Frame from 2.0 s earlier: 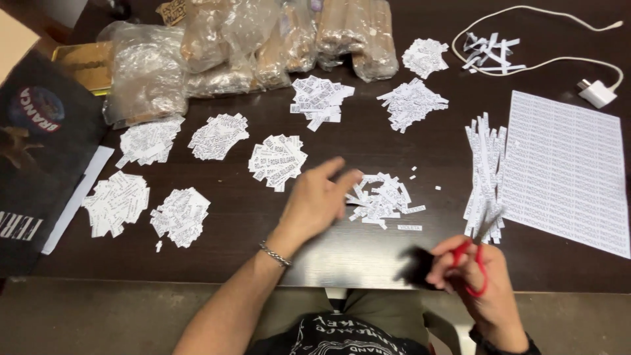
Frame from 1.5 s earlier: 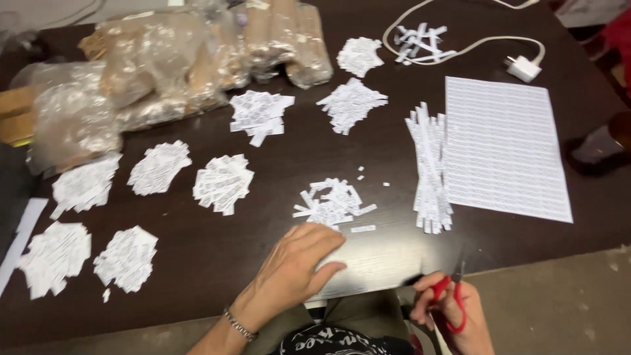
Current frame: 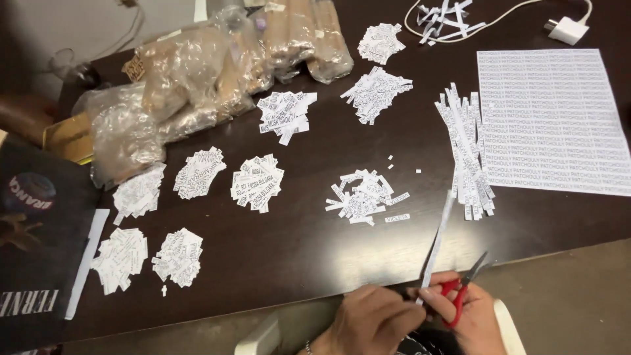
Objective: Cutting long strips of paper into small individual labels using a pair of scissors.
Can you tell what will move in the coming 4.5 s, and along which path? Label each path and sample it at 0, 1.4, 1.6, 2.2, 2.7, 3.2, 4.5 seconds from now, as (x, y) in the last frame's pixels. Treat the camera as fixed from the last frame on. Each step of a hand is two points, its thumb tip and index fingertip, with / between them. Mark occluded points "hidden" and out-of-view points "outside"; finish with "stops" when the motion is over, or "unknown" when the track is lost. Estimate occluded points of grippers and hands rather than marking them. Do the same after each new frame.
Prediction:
red-handled scissors: (460, 286) (395, 202) (385, 198) (339, 241) (339, 242) (359, 235) (383, 210)
long printed paper strip: (436, 247) (297, 199) (292, 212) (273, 210) (283, 220) (284, 221) (293, 234)
left hand: (415, 324)/(420, 313) (326, 233)/(325, 221) (321, 221)/(326, 226) (297, 202)/(311, 195) (302, 216)/(309, 224) (305, 217)/(308, 227) (323, 227)/(332, 225)
right hand: (421, 291)/(424, 287) (350, 206)/(357, 203) (342, 202)/(349, 198) (318, 273)/(318, 260) (316, 269)/(316, 257) (337, 256)/(337, 250) (343, 222)/(343, 222)

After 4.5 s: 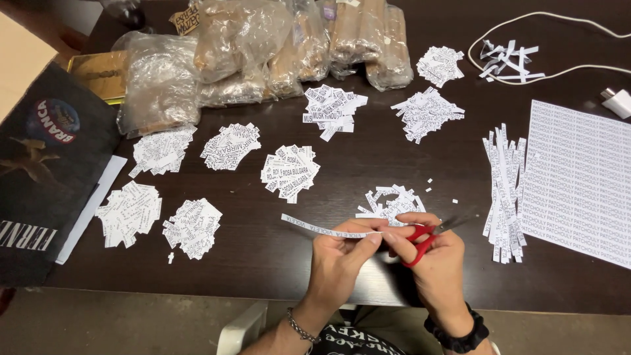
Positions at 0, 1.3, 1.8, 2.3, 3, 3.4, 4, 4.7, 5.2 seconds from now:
red-handled scissors: (434, 233) (434, 227) (389, 254) (385, 251) (409, 245) (383, 255) (433, 251) (402, 266) (405, 262)
long printed paper strip: (337, 234) (345, 229) (343, 214) (356, 225) (350, 217) (369, 223) (372, 231) (394, 231) (402, 231)
left hand: (377, 235)/(385, 236) (374, 228)/(382, 225) (352, 209)/(358, 211) (369, 221)/(374, 227) (354, 215)/(357, 213) (370, 221)/(375, 224) (378, 228)/(369, 229) (384, 232)/(387, 241) (393, 231)/(399, 240)
right hand: (388, 234)/(387, 234) (385, 230)/(390, 226) (366, 280)/(361, 264) (358, 265)/(359, 271) (382, 257)/(374, 247) (356, 272)/(355, 267) (413, 264)/(397, 259) (377, 294)/(381, 278) (378, 282)/(385, 271)

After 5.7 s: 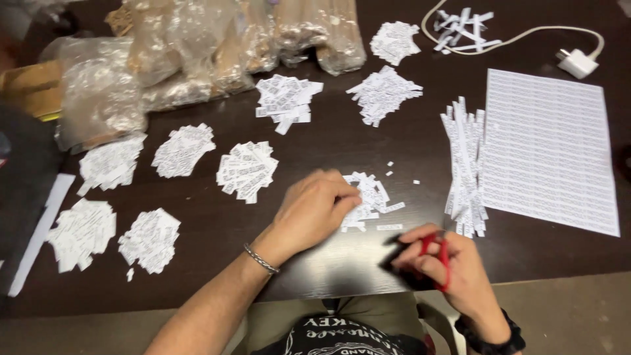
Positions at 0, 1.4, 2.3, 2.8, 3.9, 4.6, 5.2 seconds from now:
red-handled scissors: (440, 242) (509, 304) (390, 252) (449, 213) (414, 228) (343, 250) (398, 223)
long printed paper strip: hidden (456, 272) (286, 238) (282, 207) (303, 226) (289, 221) (290, 228)
left hand: (357, 199)/(359, 201) (468, 280)/(479, 278) (307, 282)/(313, 248) (298, 209)/(302, 216) (329, 227)/(339, 223) (318, 219)/(327, 218) (324, 228)/(334, 220)
right hand: (413, 257)/(401, 256) (456, 286)/(466, 265) (343, 264)/(351, 250) (400, 217)/(404, 214) (362, 231)/(371, 215) (316, 276)/(319, 264) (349, 228)/(350, 234)

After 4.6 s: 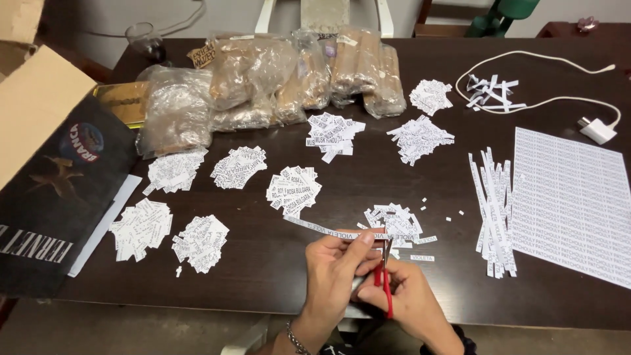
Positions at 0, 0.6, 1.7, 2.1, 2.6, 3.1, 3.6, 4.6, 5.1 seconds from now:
red-handled scissors: (385, 270) (439, 250) (393, 257) (434, 249) (379, 267) (384, 259) (426, 247) (379, 273) (434, 269)
long printed paper strip: (343, 235) (340, 243) (334, 242) (352, 247) (353, 240) (345, 240) (357, 250) (371, 242) (368, 239)
left hand: (371, 235)/(375, 237) (375, 244)/(382, 239) (364, 238)/(371, 243) (359, 244)/(366, 245) (365, 235)/(372, 238) (363, 236)/(369, 238) (371, 248)/(378, 248) (374, 240)/(377, 244) (367, 238)/(382, 240)
right hand: (358, 291)/(360, 281) (392, 250)/(392, 256) (367, 273)/(365, 269) (393, 246)/(404, 235) (354, 286)/(351, 277) (359, 274)/(358, 270) (385, 249)/(387, 253) (357, 292)/(361, 292) (426, 287)/(398, 283)

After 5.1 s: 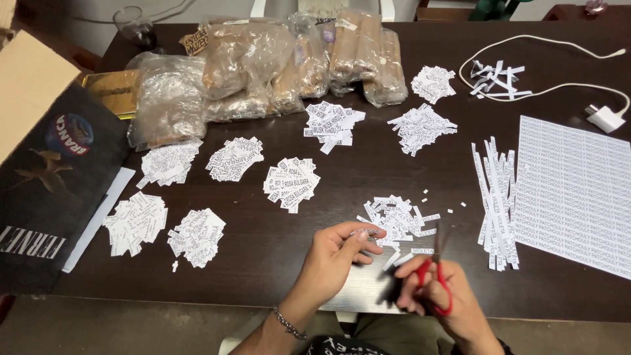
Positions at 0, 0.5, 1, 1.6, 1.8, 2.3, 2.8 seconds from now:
red-handled scissors: (435, 263) (466, 276) (610, 335) (604, 343) (588, 341) (491, 225) (503, 217)
long printed paper strip: (367, 233) (381, 236) hidden hidden hidden hidden hidden
long printed paper strip: hidden hidden hidden (469, 168) (537, 192) (456, 208) (379, 185)
left hand: (366, 232)/(381, 234) (393, 238)/(388, 241) (466, 237)/(481, 251) (509, 208)/(541, 210) (526, 233)/(536, 206) (458, 180)/(446, 158) (328, 175)/(314, 163)
right hand: (427, 282)/(397, 277) (447, 291)/(424, 282) (589, 335)/(548, 308) (581, 341)/(542, 318) (528, 306)/(567, 291) (445, 219)/(458, 212) (445, 212)/(459, 205)

